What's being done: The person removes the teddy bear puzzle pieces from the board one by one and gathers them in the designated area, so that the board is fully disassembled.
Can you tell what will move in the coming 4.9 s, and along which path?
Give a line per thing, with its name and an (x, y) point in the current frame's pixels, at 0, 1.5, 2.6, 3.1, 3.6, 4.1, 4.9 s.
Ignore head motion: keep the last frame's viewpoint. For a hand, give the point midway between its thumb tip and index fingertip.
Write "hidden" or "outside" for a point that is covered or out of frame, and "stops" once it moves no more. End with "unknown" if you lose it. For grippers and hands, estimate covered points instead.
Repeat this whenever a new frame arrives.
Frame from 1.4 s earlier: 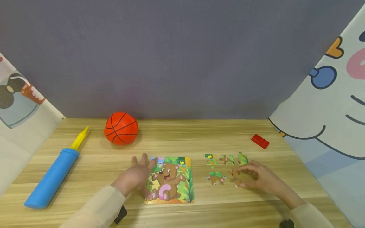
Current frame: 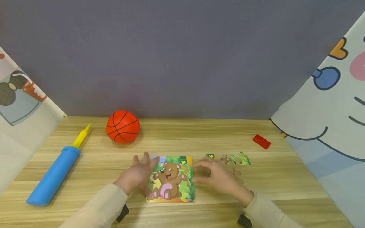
puzzle piece with pink bear belly: (172, 194) (170, 191) (181, 176) (201, 172) (224, 170) (243, 170) (250, 175)
right hand: (193, 176) (176, 193) (186, 181) (206, 175) (229, 172) (250, 173) (257, 179)

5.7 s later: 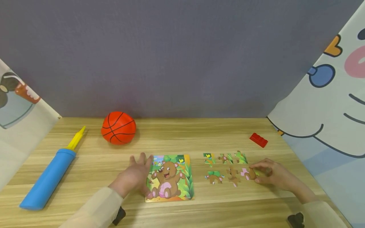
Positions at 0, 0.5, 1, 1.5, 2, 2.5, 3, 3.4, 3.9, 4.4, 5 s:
blue and green corner puzzle piece: (158, 162) (158, 162) (158, 162) (158, 162) (158, 162) (158, 162) (158, 164) (158, 164) (158, 167) (164, 169) (182, 170)
right hand: (255, 177) (252, 169) (230, 163) (198, 163) (175, 167) (162, 171) (161, 172) (162, 169) (163, 171) (167, 170) (187, 172)

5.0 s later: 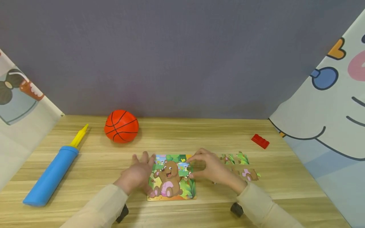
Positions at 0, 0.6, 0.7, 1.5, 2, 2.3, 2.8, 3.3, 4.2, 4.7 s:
blue and green corner puzzle piece: (184, 170) (210, 178) (213, 180) (218, 195) stops
right hand: (189, 171) (214, 180) (218, 183) (223, 198) (224, 196) (219, 185) (197, 174) (173, 174) (164, 177) (164, 173)

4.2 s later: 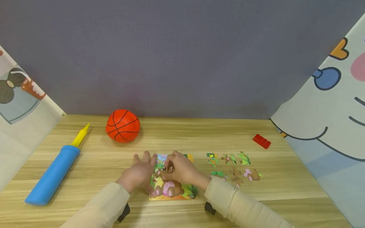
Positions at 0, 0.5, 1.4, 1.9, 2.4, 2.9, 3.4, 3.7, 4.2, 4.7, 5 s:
puzzle piece with bear snout and paw: (161, 174) (162, 173) (172, 171) (173, 171) (184, 172) (202, 173) (224, 181) (236, 186) (244, 196) stops
right hand: (165, 177) (165, 173) (175, 174) (177, 175) (187, 173) (204, 175) (228, 183) (240, 189) (247, 201) (247, 200) (242, 190)

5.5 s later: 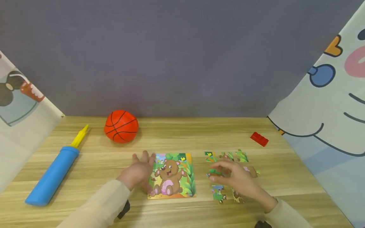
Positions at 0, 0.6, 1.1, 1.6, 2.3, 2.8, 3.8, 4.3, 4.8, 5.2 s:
yellow corner puzzle piece with bear foot: (156, 190) (156, 190) (156, 190) (157, 189) (163, 184) (164, 183) (174, 178) (189, 174) (215, 174) (238, 178)
right hand: (212, 175) (182, 178) (165, 187) (164, 190) (169, 185) (170, 184) (177, 180) (192, 176) (220, 176) (245, 180)

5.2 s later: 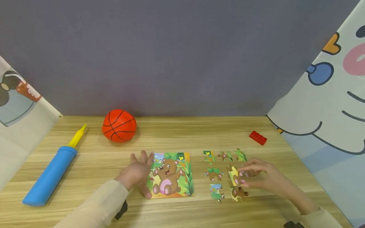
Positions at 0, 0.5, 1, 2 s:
yellow corner puzzle piece with bear foot: (236, 177) (254, 185) (257, 189) (257, 190)
right hand: (243, 179) (262, 186) (263, 191) (253, 170)

